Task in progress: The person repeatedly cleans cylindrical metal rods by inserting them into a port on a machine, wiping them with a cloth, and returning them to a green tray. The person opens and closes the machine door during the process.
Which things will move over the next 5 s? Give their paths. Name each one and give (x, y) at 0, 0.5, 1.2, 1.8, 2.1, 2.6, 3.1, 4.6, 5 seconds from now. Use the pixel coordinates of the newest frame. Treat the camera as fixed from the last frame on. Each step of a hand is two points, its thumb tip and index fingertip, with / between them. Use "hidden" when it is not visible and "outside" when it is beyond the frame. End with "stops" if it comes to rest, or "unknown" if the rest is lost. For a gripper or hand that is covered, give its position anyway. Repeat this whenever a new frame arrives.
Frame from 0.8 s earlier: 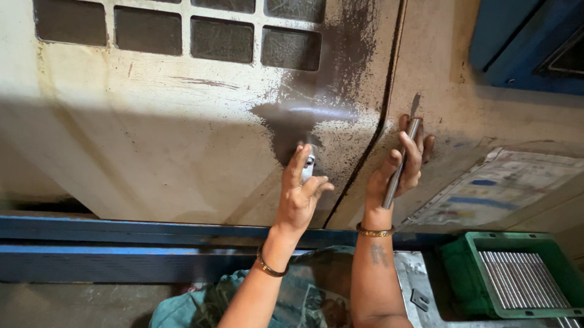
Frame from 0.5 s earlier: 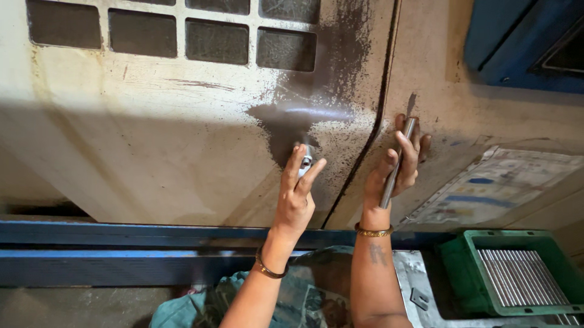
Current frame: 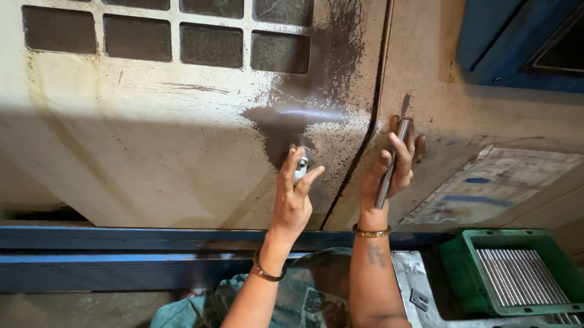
cylindrical metal rod: (391, 164) (392, 164) (393, 164) (392, 164) (393, 164) (389, 169) (360, 181) (348, 183) (357, 180)
left hand: (301, 181)/(321, 167) (303, 182)/(321, 173) (304, 182)/(321, 175) (305, 181)/(322, 175) (306, 180)/(323, 176) (304, 178)/(320, 171) (312, 188)/(300, 172) (320, 217)/(302, 172) (323, 209)/(302, 171)
right hand: (387, 151)/(389, 134) (385, 154)/(387, 135) (386, 152)/(389, 133) (387, 152)/(390, 133) (388, 153)/(389, 134) (387, 153)/(382, 130) (351, 170)/(334, 174) (349, 160)/(336, 190) (360, 159)/(346, 174)

